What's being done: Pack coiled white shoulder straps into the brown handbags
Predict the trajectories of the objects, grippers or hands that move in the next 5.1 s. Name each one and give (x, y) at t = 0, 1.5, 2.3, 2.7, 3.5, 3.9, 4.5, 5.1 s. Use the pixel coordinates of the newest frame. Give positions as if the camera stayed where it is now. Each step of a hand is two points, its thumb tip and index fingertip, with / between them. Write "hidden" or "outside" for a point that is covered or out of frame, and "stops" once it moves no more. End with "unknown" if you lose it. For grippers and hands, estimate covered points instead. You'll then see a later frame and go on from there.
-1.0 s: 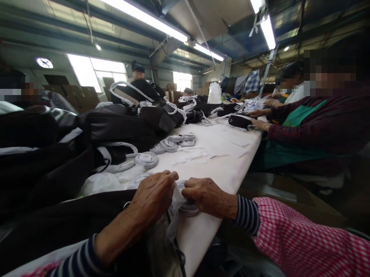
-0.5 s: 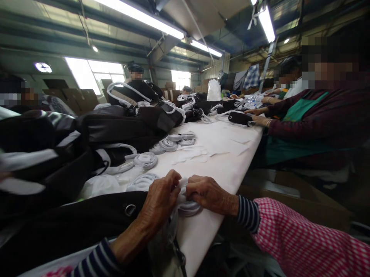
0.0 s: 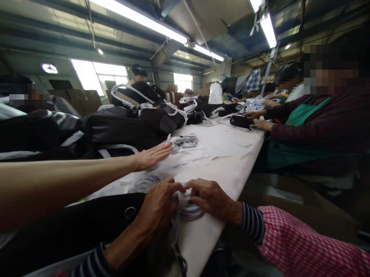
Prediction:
left hand: (172, 197)/(185, 193) (181, 192)/(183, 187) (185, 194)/(191, 192) (183, 201)/(187, 197) (185, 201)/(187, 203) (181, 198)/(186, 202) (179, 201)/(184, 202) (176, 206)/(181, 200)
right hand: (191, 200)/(187, 195) (189, 198)/(188, 206) (196, 198)/(192, 193) (196, 199)/(191, 197) (191, 194)/(187, 193) (193, 191)/(188, 192) (189, 202)/(187, 196) (190, 198)/(185, 196)

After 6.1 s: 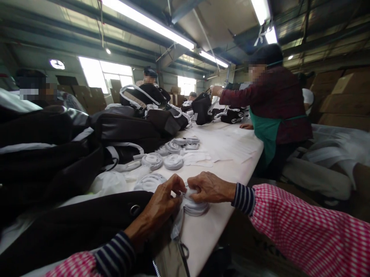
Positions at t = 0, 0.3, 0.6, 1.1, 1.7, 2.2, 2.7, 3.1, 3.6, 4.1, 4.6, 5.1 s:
left hand: (179, 201)/(184, 191) (179, 199)/(184, 192) (181, 199)/(185, 194) (179, 208)/(191, 204) (173, 205)/(190, 206) (173, 204)/(189, 206) (173, 209)/(189, 206) (173, 210)/(190, 205) (173, 208)/(189, 204) (173, 209)/(190, 205) (175, 213)/(190, 209) (174, 207)/(188, 204)
right hand: (194, 198)/(195, 194) (193, 198)/(188, 192) (197, 195)/(191, 192) (196, 195)/(190, 191) (193, 195)/(191, 197) (195, 198)/(191, 200) (190, 199)/(191, 199) (195, 196)/(192, 198) (199, 195)/(194, 201) (192, 202)/(194, 193) (194, 196)/(193, 193) (198, 193)/(196, 196)

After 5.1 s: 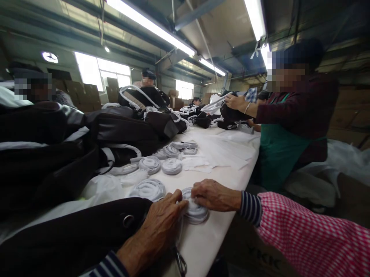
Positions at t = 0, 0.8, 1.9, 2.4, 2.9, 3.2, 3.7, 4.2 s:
coiled white shoulder strap: (195, 207) (192, 206) (196, 204) (189, 206) (191, 208) (190, 216) (188, 221) (184, 221)
left hand: (174, 215)/(189, 212) (185, 212)/(190, 211) (192, 191)/(187, 169) outside (175, 217)/(178, 201) (193, 208)/(190, 201) (191, 227)/(190, 209) (181, 222)/(186, 212)
right hand: (198, 200)/(196, 203) (198, 209)/(197, 212) (213, 196)/(207, 183) (184, 228)/(180, 195) (192, 203)/(192, 194) (198, 208)/(194, 193) (195, 227)/(190, 215) (188, 224)/(185, 215)

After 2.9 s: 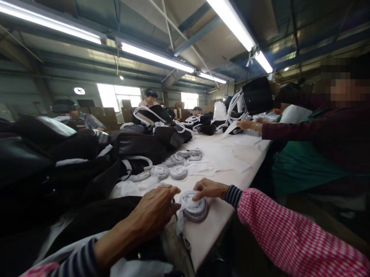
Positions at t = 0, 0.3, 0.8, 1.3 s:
coiled white shoulder strap: (194, 205) (191, 209) (188, 211) (186, 212)
left hand: (177, 206)/(180, 196) (193, 202)/(192, 198) (190, 214)/(190, 203) (183, 213)/(188, 205)
right hand: (194, 200)/(195, 194) (197, 201)/(194, 190) (192, 213)/(190, 208) (189, 214)/(187, 208)

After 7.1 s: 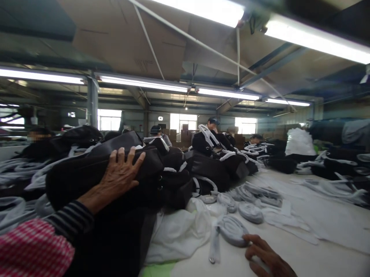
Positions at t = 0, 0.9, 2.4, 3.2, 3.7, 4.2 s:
dark brown handbag with white-wrapped handles: (101, 175) (122, 124) (212, 275) (209, 256) (188, 256) (179, 259)
left hand: (137, 174)/(146, 153) (142, 87)/(105, 50) (165, 224)/(168, 228) (231, 265)/(214, 266) (201, 262)/(217, 238) (203, 255)/(211, 240)
right hand: (252, 263)/(250, 265) (254, 267)/(243, 250) outside (236, 271)/(233, 256) (222, 253)/(223, 250) (221, 244)/(218, 243)

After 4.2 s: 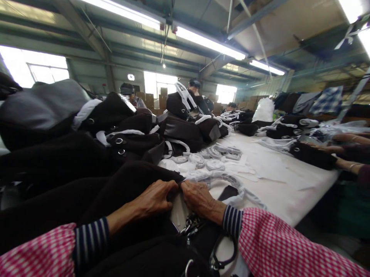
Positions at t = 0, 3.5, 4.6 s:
right hand: (187, 193)/(184, 193) (214, 164)/(210, 166) (191, 213)/(192, 217)

